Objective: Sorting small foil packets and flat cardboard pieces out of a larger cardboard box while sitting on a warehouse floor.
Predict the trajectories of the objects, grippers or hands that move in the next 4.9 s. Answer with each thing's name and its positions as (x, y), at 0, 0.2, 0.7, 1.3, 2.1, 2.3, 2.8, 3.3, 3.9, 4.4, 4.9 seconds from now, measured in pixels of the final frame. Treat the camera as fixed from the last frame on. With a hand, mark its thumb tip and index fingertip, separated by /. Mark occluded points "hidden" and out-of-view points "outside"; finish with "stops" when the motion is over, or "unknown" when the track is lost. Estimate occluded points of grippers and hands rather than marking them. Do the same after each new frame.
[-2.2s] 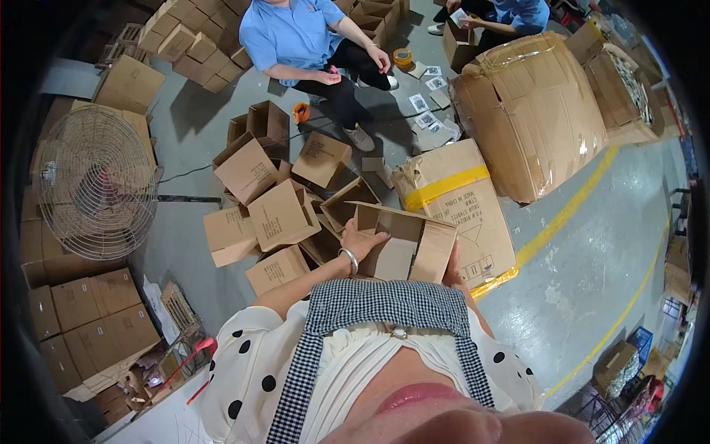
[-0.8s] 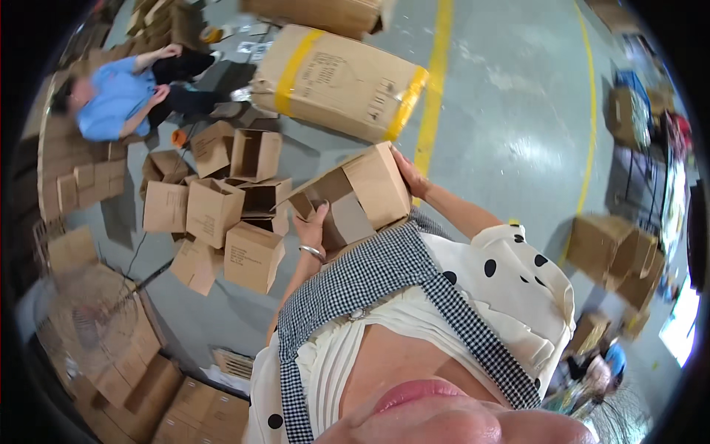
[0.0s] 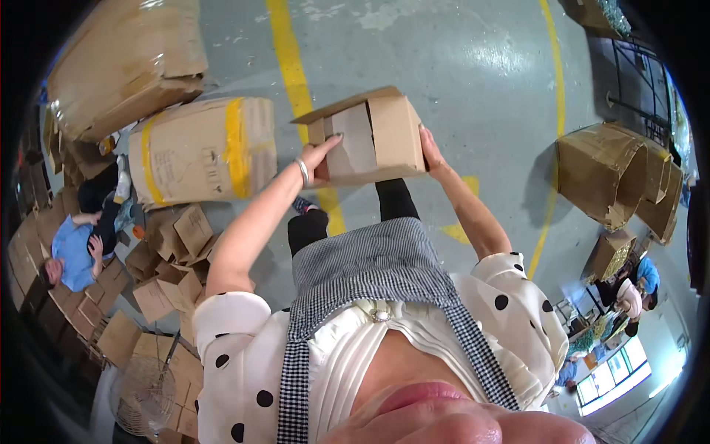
small printed cardboard box: (364, 139) (380, 109) (355, 89) (363, 55) (358, 18) (347, 17) (291, 74) (291, 137) (305, 103) (290, 148) (300, 199)
left hand: (341, 135)/(341, 146) (362, 96)/(354, 109) (333, 80)/(323, 85) (327, 63)/(335, 73) (308, 13)/(324, 15) (298, 10)/(308, 15) (215, 103)/(223, 94) (258, 182)/(253, 181) (241, 99)/(244, 103) (246, 191)/(248, 192) (287, 227)/(285, 231)
right hand: (420, 127)/(420, 129) (432, 111)/(423, 115) (400, 83)/(391, 97) (408, 49)/(404, 57) (401, 11)/(392, 29) (392, 11)/(388, 29) (348, 84)/(348, 74) (340, 132)/(341, 129) (328, 55)/(319, 49) (318, 131)/(319, 126) (327, 186)/(325, 186)

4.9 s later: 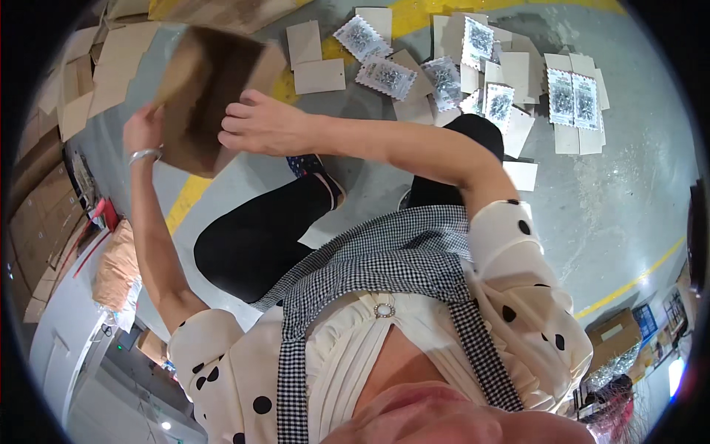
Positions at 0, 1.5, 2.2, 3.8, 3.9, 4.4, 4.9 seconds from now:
small printed cardboard box: (211, 100) (194, 113) stops
flat cardboard piece: (319, 75) (291, 78) (273, 100) (267, 84) stops
flat cardboard piece: (304, 42) (304, 42) (266, 76) (296, 60) stops
silver foil packet: (362, 39) (362, 39) (355, 35) (280, 83) stops
silver foil packet: (386, 77) (386, 77) (386, 77) (313, 100) (317, 91) stops
silver foil packet: (443, 83) (443, 83) (443, 83) (443, 83) (443, 83) (445, 79) (426, 87)
flat cardboard piece: (413, 111) (413, 111) (413, 111) (413, 111) (413, 111) (425, 119) (372, 91)
left hand: (161, 109)/(156, 109) (277, 69)/(284, 71) (263, 93)/(263, 95) (339, 75)/(340, 61) (335, 88)/(336, 75) (414, 107)/(412, 90) (357, 75)/(353, 79)
right hand: (240, 142)/(236, 139) (376, 37)/(396, 24) (361, 43)/(395, 17) (330, 100)/(348, 85) (374, 91)/(395, 73) (440, 90)/(453, 61) (412, 80)/(443, 67)

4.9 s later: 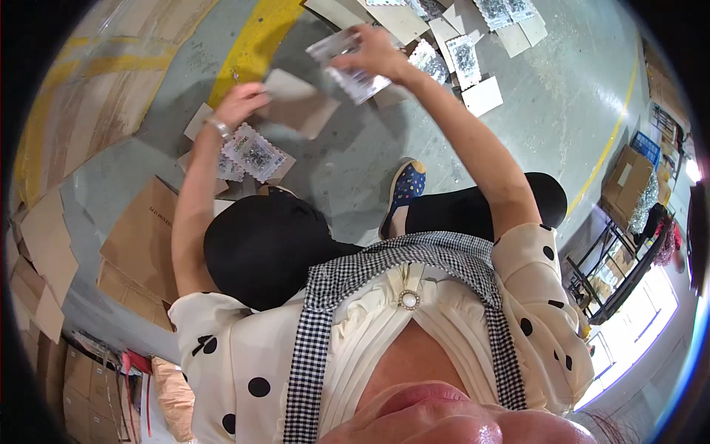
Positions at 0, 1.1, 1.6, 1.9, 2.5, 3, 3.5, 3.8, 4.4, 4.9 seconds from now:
silver foil packet: (349, 64) (285, 174) stops
flat cardboard piece: (297, 103) (230, 175) hidden hidden hidden hidden hidden hidden hidden hidden
flat cardboard piece: (390, 93) (275, 74) (227, 175) (227, 175) (227, 175) hidden hidden hidden hidden hidden
flat cardboard piece: hidden (330, 114) (230, 204) (230, 204) hidden hidden hidden hidden hidden hidden
silver foil packet: hidden outside outside (347, 26) (271, 136) (271, 136) hidden hidden hidden hidden
silver foil packet: hidden (370, 36) (370, 36) (370, 36) (364, 27) (364, 24) (270, 136) (288, 135) (305, 130) (305, 130)
flat cardboard piece: hidden hidden hidden hidden hidden hidden (382, 37) (373, 34) (384, 15) (290, 95)
left hand: (269, 97)/(267, 103) (249, 66)/(247, 69) (228, 112)/(227, 105) (226, 101)/(224, 93) (248, 93)/(241, 80) (292, 121)/(278, 87) (230, 88)/(218, 74) (281, 108)/(262, 87) (298, 124)/(278, 89) (254, 76)/(231, 56)
right hand: (331, 66)/(349, 34) (324, 100)/(326, 93) (364, 4)/outside outside (355, 41)/(376, 14) outside (289, 69)/(297, 62) (367, 49)/(389, 23) (373, 11)/outside (284, 79)/(297, 75)

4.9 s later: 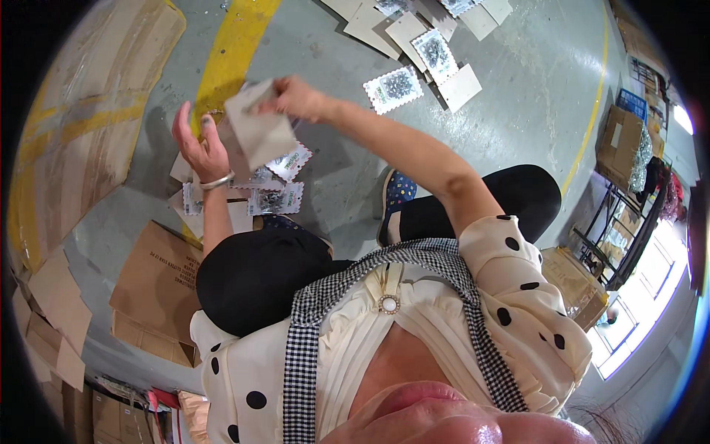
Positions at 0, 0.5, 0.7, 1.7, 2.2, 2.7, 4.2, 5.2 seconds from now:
flat cardboard piece: (261, 124) (217, 143) hidden hidden hidden hidden hidden hidden
silver foil packet: (393, 89) (393, 89) (393, 89) (380, 87) (277, 144) (283, 143) hidden hidden
silver foil packet: (434, 53) (415, 29) (409, 22) (315, 158) (315, 158) (315, 158) hidden hidden
flat cardboard piece: (372, 31) (372, 31) (372, 31) (372, 31) (309, 108) (315, 108) hidden hidden
silver foil packet: hidden hidden hidden hidden (362, 40) (373, 51) (311, 172) hidden
flat cardboard piece: hidden hidden hidden (428, 56) (428, 56) (428, 56) (414, 39) (349, 147)
flat cardboard piece: (459, 88) (459, 88) (459, 88) (459, 88) (459, 88) (459, 88) (459, 88) (440, 82)
left hand: (220, 114)/(195, 99) (279, 140)/(266, 112) (276, 143)/(265, 121) (281, 147)/(275, 123) (278, 154)/(273, 124) (279, 110)/(277, 84) (314, 147)/(321, 126) (323, 145)/(329, 123)
right hand: (251, 110)/(264, 102) (401, 53)/(419, 32) (419, 42)/(417, 36) (393, 91)/(380, 70) (374, 54)/(368, 25) (383, 57)/(374, 38) (407, 27)/(400, 35) (450, 79)/(443, 76)

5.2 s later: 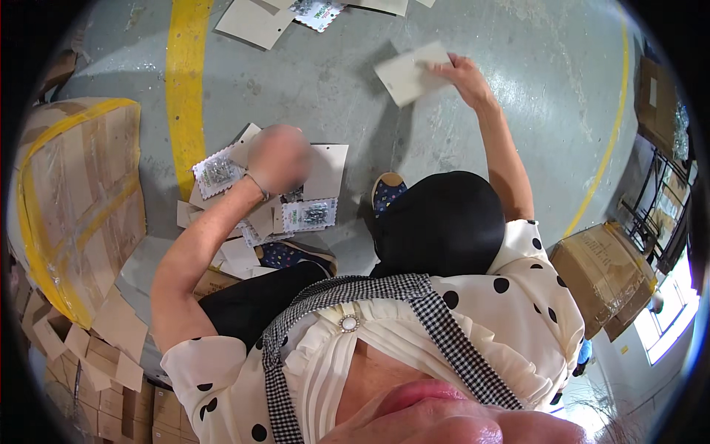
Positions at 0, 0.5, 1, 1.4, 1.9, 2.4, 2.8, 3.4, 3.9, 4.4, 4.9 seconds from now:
flat cardboard piece: (414, 73) (364, 20) (326, 166) (326, 168) (328, 195) stops
flat cardboard piece: (255, 21) (255, 21) (255, 21) (255, 21) (255, 21) (232, 36) (219, 147) stops
silver foil packet: (316, 12) (316, 12) (316, 12) (316, 12) (299, 14) (261, 19) (242, 133) stops
silver foil packet: hidden hidden hidden hidden hidden (321, 1) outside (310, 35) (302, 165) stops
left hand: (303, 170)/(305, 146) (312, 166)/(306, 145) (289, 92)/(301, 100) (316, 189)/(322, 153) (319, 180)/(318, 155) (238, 48)/(236, 51) (214, 189)/(213, 185) (210, 180)/(209, 173) (213, 173)/(210, 165) (212, 177)/(209, 168) outside
right hand: (430, 65)/(428, 60) (389, 20)/(383, 21) (344, 157)/(334, 148) (326, 117)/(317, 100) outside (253, 23)/(268, 8) (285, 9)/outside (302, 28)/(280, 27) outside outside outside

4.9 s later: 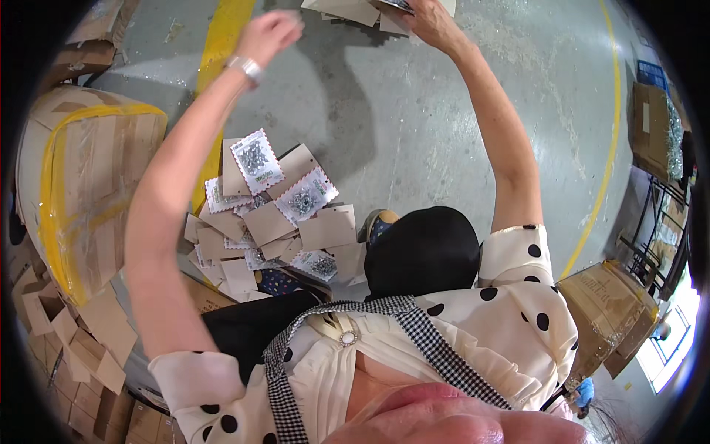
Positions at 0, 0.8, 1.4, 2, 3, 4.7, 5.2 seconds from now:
silver foil packet: (394, 6) (270, 102) (258, 155) (250, 212) hidden hidden hidden
flat cardboard piece: (396, 20) (301, 142) hidden hidden hidden hidden hidden
flat cardboard piece: hidden (417, 39) (413, 73) (312, 198) (279, 220) stops
flat cardboard piece: hidden hidden hidden (360, 161) (334, 187) stops
silver foil packet: hidden (387, 16) (387, 16) (387, 16) (387, 16) (380, 24) (318, 33)
left hand: (293, 18)/(298, 17) (230, 105)/(234, 102) (385, 83)/(367, 57) (286, 197)/(280, 195) (296, 3)/(297, 8) outside (287, 12)/(285, 13)
right hand: (390, 11)/outside (316, 147)/(319, 140) outside (391, 128)/(386, 122) outside (392, 10)/outside (440, 24)/(457, 26)

